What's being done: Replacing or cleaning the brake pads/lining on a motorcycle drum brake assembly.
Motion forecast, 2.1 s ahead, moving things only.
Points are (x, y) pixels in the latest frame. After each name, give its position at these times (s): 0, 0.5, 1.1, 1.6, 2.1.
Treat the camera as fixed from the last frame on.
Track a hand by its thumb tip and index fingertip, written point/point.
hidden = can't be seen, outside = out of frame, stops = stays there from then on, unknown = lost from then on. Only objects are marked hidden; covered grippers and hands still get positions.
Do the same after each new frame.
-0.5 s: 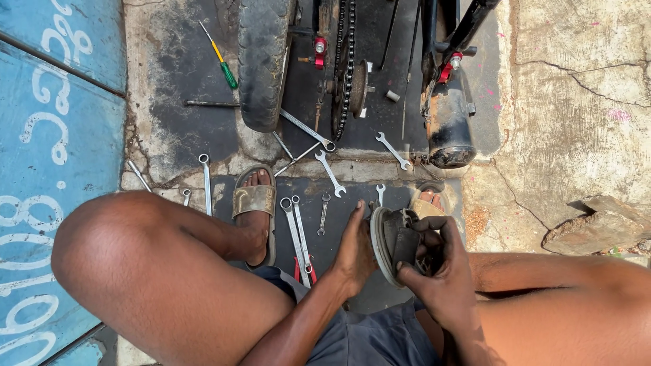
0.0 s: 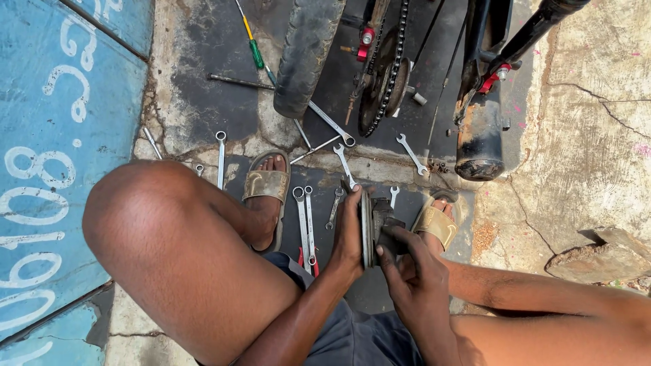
round metal drum brake plate with shoes: (376, 230) (371, 236) (365, 244) (371, 237) (363, 241)
left hand: (354, 190)/(375, 192) (361, 193)/(369, 225) (365, 195)/(366, 223) (369, 191)/(367, 223) (360, 190)/(359, 221)
right hand: (382, 257)/(393, 233) (382, 253)/(377, 228) (375, 256)/(375, 231) (381, 244)/(383, 221) (368, 265)/(366, 253)

